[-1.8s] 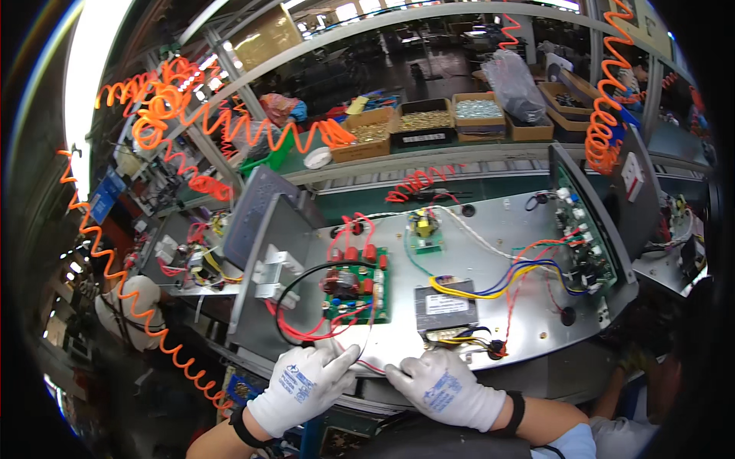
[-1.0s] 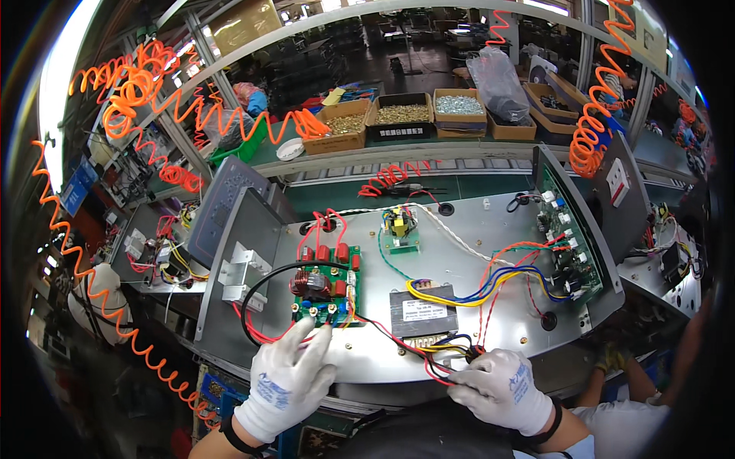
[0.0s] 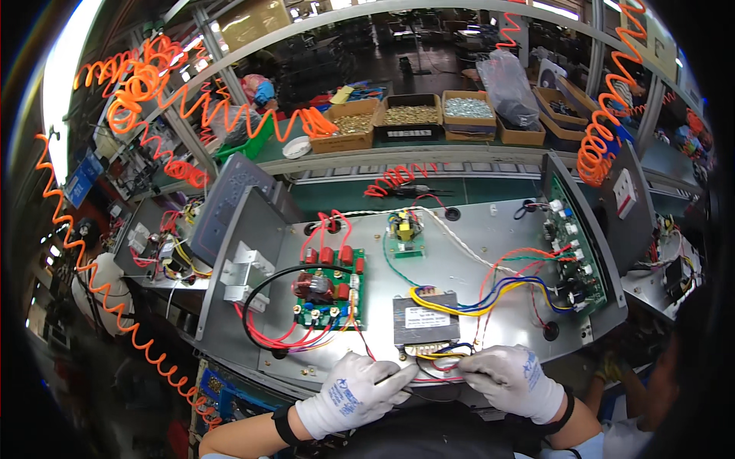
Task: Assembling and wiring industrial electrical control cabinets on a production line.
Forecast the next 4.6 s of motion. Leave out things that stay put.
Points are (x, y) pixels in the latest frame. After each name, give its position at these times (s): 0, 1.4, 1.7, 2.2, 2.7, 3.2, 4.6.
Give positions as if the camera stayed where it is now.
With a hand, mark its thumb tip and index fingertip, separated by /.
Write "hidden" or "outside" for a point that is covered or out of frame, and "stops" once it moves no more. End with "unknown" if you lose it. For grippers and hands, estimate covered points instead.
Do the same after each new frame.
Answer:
thick black looped cable: (255, 290) (255, 290) (255, 290) (253, 307) (358, 365) stops
left hand: (401, 394)/(416, 369) (407, 389)/(418, 376) (334, 378)/(315, 336) (310, 382)/(298, 351) (329, 385)/(336, 365) stops

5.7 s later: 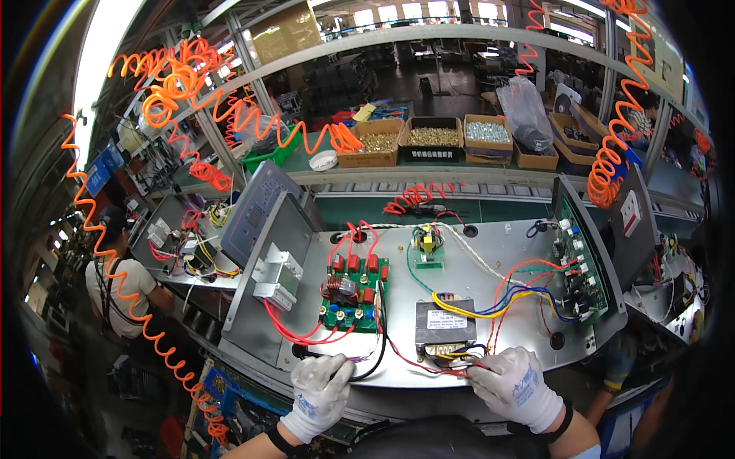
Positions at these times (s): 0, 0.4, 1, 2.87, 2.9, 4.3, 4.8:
open metal welder chassis with circuit boards: (428, 287) (428, 287) (428, 287) (434, 303) (432, 301) (505, 311) (493, 303)
thin red and black wire pair: (430, 369) (431, 394) (558, 224) stops
thick black looped cable: (376, 365) (378, 362) (430, 347) stops
left hand: (342, 385)/(351, 365) (343, 379)/(349, 359) (273, 384)/(254, 355) (285, 299)/(306, 288) (281, 303)/(305, 293) (322, 363)/(331, 352) (385, 430)/(387, 401)
right hand: (475, 388)/(473, 377) (479, 408)/(479, 377) (531, 396)/(544, 373) (564, 229)/(589, 221) (563, 227)/(578, 218) (500, 410)/(519, 350) (578, 375)/(605, 339)

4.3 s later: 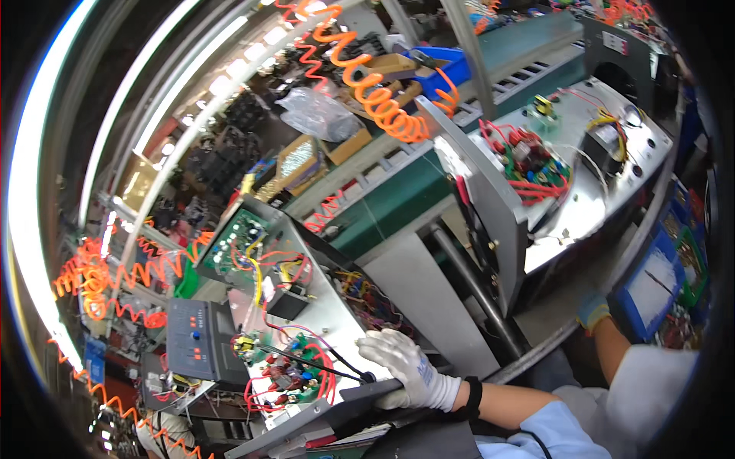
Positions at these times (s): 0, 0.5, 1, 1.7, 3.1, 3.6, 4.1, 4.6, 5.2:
open metal welder chassis with circuit boards: (301, 333) (328, 315) (315, 319) (337, 308) (362, 268) (343, 277) stops
twisted red and black wire with connector: hidden hidden hidden (321, 360) (321, 360) (321, 360) (335, 344) (333, 358) (281, 375)
left hand: (279, 409)/(291, 398) (310, 442)/(305, 421) (231, 265)/(222, 250) (223, 302)/(225, 298) (242, 360)/(222, 346) (334, 360)/(355, 358) (335, 376)/(332, 360) (340, 399)/(336, 396) (259, 403)/(245, 390)
right hand: (376, 406)/(367, 347) (461, 341)/(484, 282) outside/(418, 409) (489, 421)/(493, 402) (491, 348)/(494, 335) (456, 358)/(452, 344) (431, 334)/(431, 323) (415, 336)/(422, 331) (291, 400)/(269, 377)

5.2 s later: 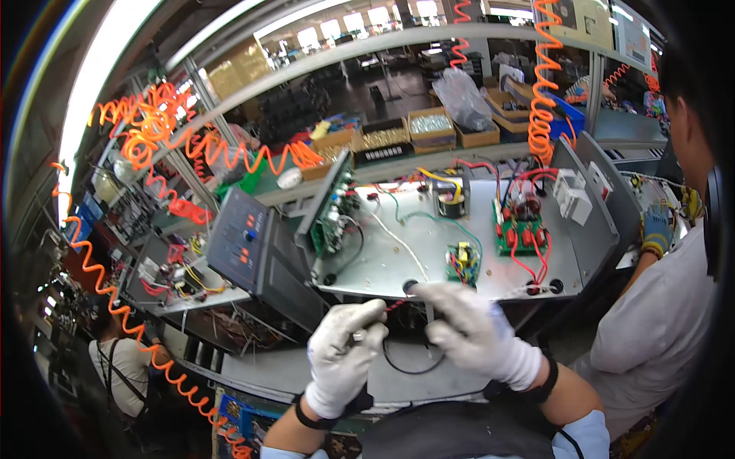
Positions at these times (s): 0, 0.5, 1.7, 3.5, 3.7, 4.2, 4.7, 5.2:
twisted red and black wire with connector: (394, 305) (408, 303) (379, 276) (365, 265) stops
short black sleeved cable with white connector: (359, 244) (359, 244) (327, 259) (364, 253) (362, 253) (367, 249) stops
left hand: (378, 329)/(377, 307) (346, 352)/(344, 336) (318, 287)/(297, 258) (350, 291)/(308, 262) (349, 287)/(304, 259) (358, 345)/(349, 337) (404, 370)/(413, 372) (377, 350)/(389, 349)
right hand: (438, 327)/(430, 292) (355, 354)/(353, 341) (344, 259)/(351, 260) (337, 214)/(340, 227) (336, 213)/(338, 221) (402, 250)/(401, 233) (449, 364)/(448, 352) (431, 394)/(436, 391)

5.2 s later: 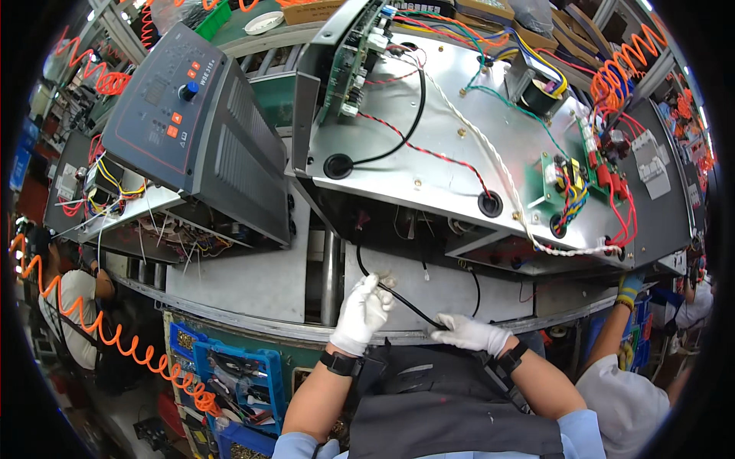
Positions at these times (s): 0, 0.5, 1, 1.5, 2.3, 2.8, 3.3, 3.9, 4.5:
long black sleeved cable with white connector: (413, 309) (432, 275) (428, 291) (427, 296) (417, 304) (411, 308) (433, 290) (404, 286) (397, 285)
left hand: (372, 275)/(387, 273) (395, 253)/(390, 244) (374, 249)/(368, 247) (385, 221)/(383, 212) (390, 201)/(386, 192) (368, 202)/(363, 193) (358, 211)/(352, 202) (347, 242)/(352, 235) (378, 273)/(377, 257)
right hand: (433, 335)/(434, 329) (427, 294)/(427, 313) (453, 331)/(447, 348) (435, 321)/(426, 338) (462, 320)/(448, 324) (414, 355)/(408, 350) (439, 327)/(437, 313) (441, 330)/(435, 322) (380, 227)/(376, 225)

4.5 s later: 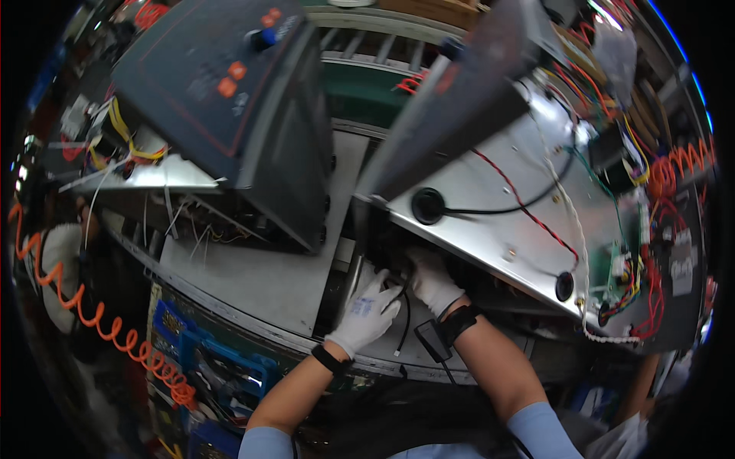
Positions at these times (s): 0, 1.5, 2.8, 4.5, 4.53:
long black sleeved cable with white connector: (407, 316) (448, 327) (393, 213) (473, 150) (475, 149)
left hand: (396, 305)/(398, 287) (417, 376)/(421, 336) (394, 230)/(398, 224) (346, 209)/(305, 120) (363, 209)/(316, 120)
right hand: (403, 254)/(400, 251) (460, 377)/(440, 367) (416, 223)/(421, 194) (498, 46)/(483, 54) (496, 48)/(481, 55)

